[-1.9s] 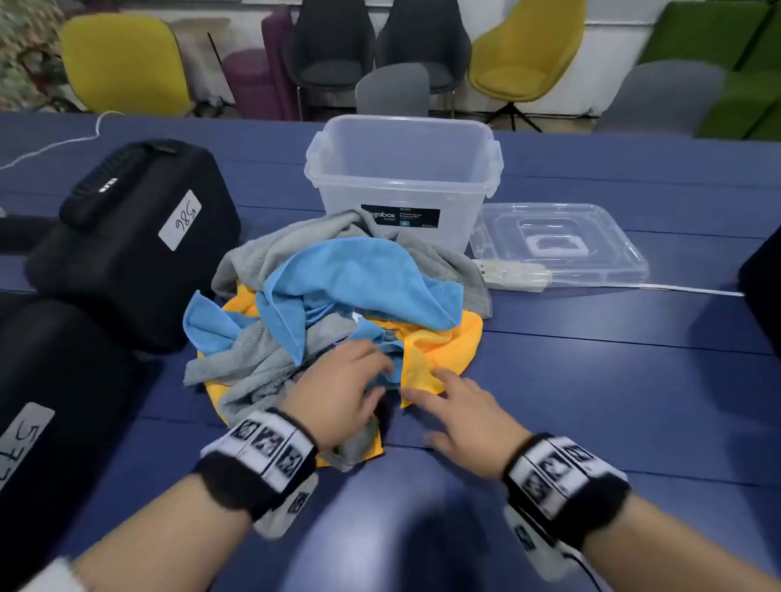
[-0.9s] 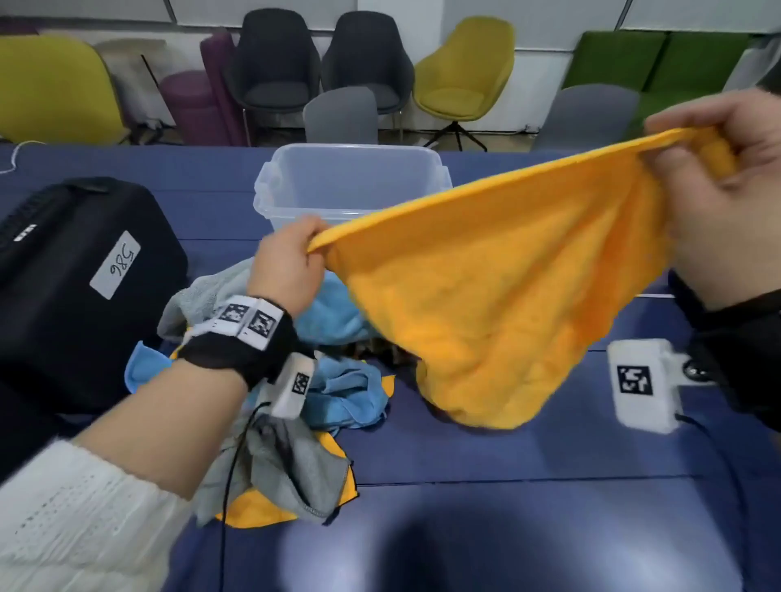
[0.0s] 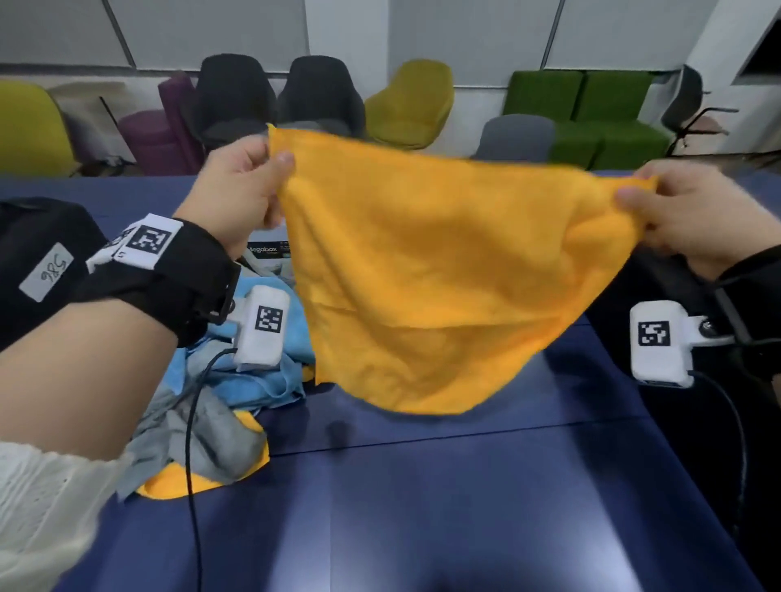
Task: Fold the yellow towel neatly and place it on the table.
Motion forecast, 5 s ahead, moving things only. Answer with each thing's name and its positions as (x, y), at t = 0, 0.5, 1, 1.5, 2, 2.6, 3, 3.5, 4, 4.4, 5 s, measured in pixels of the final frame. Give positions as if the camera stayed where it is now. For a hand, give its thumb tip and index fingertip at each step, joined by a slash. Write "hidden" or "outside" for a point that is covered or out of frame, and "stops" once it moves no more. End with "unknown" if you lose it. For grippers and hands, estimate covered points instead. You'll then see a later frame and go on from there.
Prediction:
yellow towel: (439, 262) (467, 233) (446, 422) (443, 417) (440, 416) (441, 422) (442, 428) (450, 424) (425, 414) (418, 420) (417, 420)
left hand: (290, 151)/(299, 166) (298, 172)/(319, 169) (320, 455)/(324, 455) (332, 370)/(328, 379) (328, 366)/(329, 372) (348, 370)/(344, 372) (344, 369)/(334, 370) (459, 443)/(455, 395) (442, 379)/(444, 402) (428, 409)/(409, 371) (412, 412)/(394, 367)
right hand: (623, 172)/(633, 192) (666, 166)/(667, 178) (585, 452)/(596, 458) (538, 370)/(551, 375) (529, 366)/(539, 370) (530, 378)/(523, 366) (537, 381)/(537, 374) (535, 434)/(550, 432) (440, 421)/(448, 382) (454, 419)/(447, 392) (466, 471)/(459, 382)

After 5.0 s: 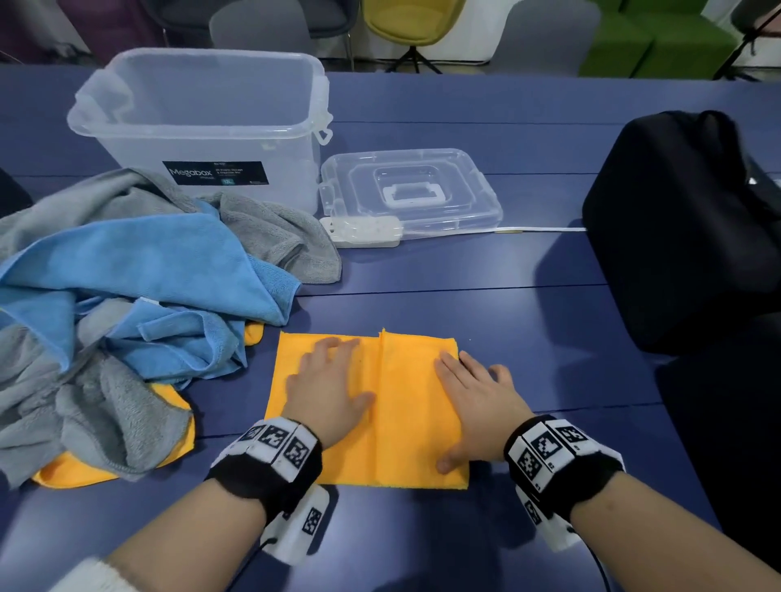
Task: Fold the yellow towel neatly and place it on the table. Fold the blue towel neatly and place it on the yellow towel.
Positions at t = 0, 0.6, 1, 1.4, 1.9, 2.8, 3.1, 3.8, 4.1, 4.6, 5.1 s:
yellow towel: (376, 409) (372, 411) (416, 404) (422, 401) (433, 397) (483, 296) (478, 297) (464, 349) stops
blue towel: (146, 265) (146, 265) (146, 265) (146, 265) (146, 265) (146, 265) (146, 265) (207, 267) (211, 262) (177, 179) (309, 286)
left hand: (374, 394)/(357, 336) (343, 373)/(330, 353) (443, 390)/(431, 356) (471, 417)/(444, 373) (390, 402)/(404, 381) (464, 349)/(452, 297) (465, 348)/(451, 303) (142, 258)/(131, 215) (109, 227)/(110, 227) outside (68, 195)/(111, 187)
right hand: (433, 466)/(437, 356) (395, 475)/(391, 362) (444, 416)/(445, 359) (462, 425)/(452, 381) (455, 406)/(465, 390) (498, 329)/(503, 298) (499, 324)/(503, 303) (271, 339)/(253, 318) (264, 308)/(258, 295) (149, 153)/outside (363, 166)/(475, 166)

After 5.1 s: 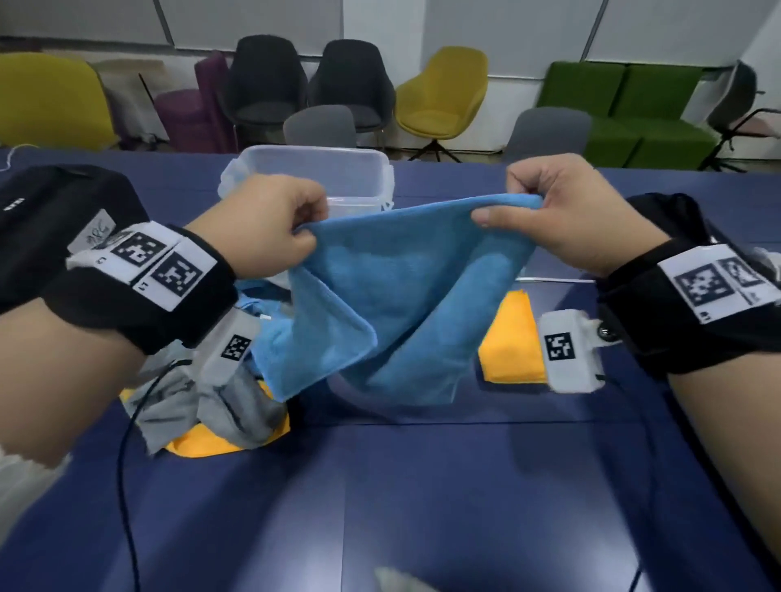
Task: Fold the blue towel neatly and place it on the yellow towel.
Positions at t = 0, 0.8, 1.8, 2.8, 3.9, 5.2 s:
blue towel: (397, 299) (473, 311) (457, 349) (425, 442) (428, 419) (445, 342)
left hand: (302, 226)/(321, 223) (300, 206)/(299, 215) (310, 178)/(300, 187) (291, 473)/(292, 471) (304, 436)/(319, 430) (304, 306)/(310, 303)
right hand: (471, 213)/(531, 212) (642, 193)/(657, 199) (680, 210)/(698, 223) (561, 508)/(573, 502) (566, 470)/(554, 456) (607, 338)/(604, 329)

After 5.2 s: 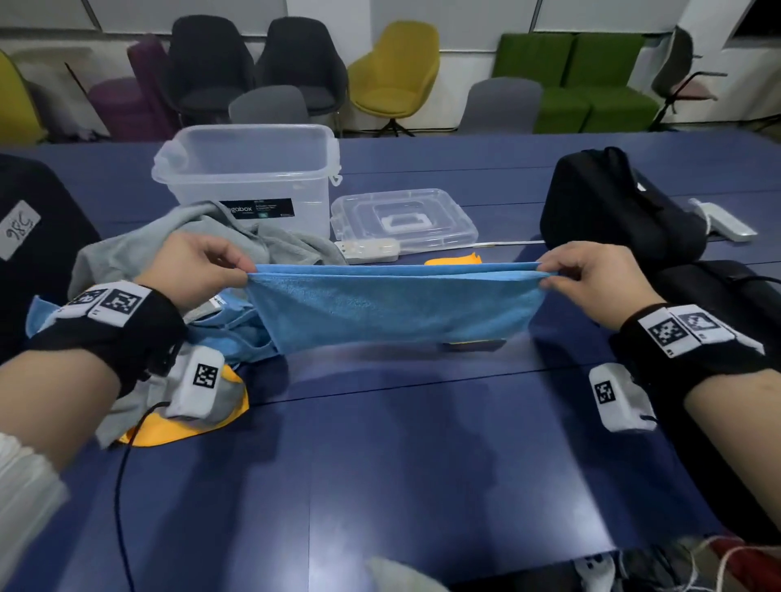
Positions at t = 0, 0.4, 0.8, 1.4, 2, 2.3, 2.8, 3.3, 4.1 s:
blue towel: (397, 305) (393, 326) (397, 403) (397, 368) (396, 300) (394, 318) (395, 415) (402, 413) (366, 409)
left hand: (246, 280)/(251, 274) (236, 294)/(247, 287) (254, 375)/(250, 369) (265, 317)/(273, 317) (249, 268)/(251, 264) (238, 293)/(230, 277) (276, 359)/(288, 359) (345, 409)/(344, 382) (380, 380)/(371, 389)
right hand: (544, 284)/(540, 276) (548, 308)/(540, 304) (538, 368)/(534, 367) (518, 322)/(516, 330) (534, 285)/(541, 280) (558, 311)/(564, 298) (511, 364)/(516, 358) (491, 414)/(515, 415) (370, 420)/(381, 380)

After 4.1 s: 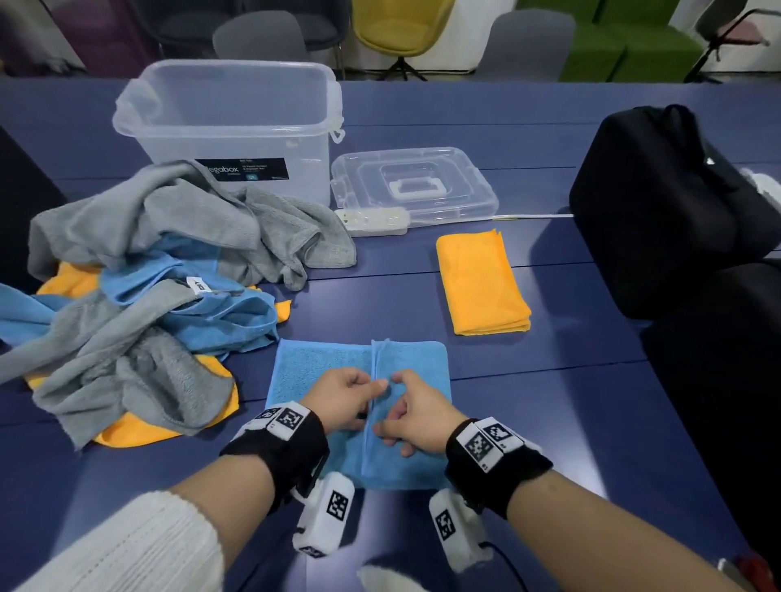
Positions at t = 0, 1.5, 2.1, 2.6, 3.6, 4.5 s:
blue towel: (370, 413) (394, 413) (415, 413) (436, 367) (491, 270) (486, 258)
left hand: (387, 381)/(376, 390) (380, 388)/(356, 352) (450, 407)/(434, 387) (397, 375)/(396, 363) (476, 302)/(462, 282) (428, 296)/(429, 289)
right hand: (375, 426)/(387, 377) (405, 460)/(421, 351) (450, 387)/(461, 396) (445, 365)/(450, 357) (519, 281)/(527, 274) (504, 280)/(519, 254)

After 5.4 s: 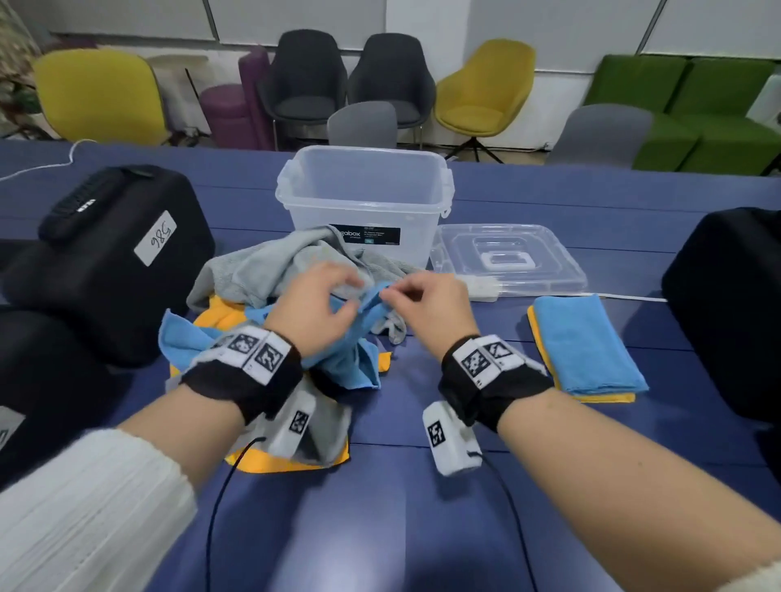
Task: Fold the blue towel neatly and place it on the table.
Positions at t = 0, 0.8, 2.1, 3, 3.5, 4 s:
blue towel with white label: (354, 336) (410, 304) (472, 397) (462, 347) (529, 362) (471, 462)
left hand: (359, 302)/(365, 287) (408, 244)/(374, 215) (455, 353)/(419, 352) (345, 240)/(342, 244) (365, 265)/(357, 275) (371, 313)/(368, 312)
right hand: (382, 289)/(384, 294) (493, 219)/(480, 213) (463, 317)/(482, 323) (674, 271)/(683, 278) outside (620, 317)/(618, 319)

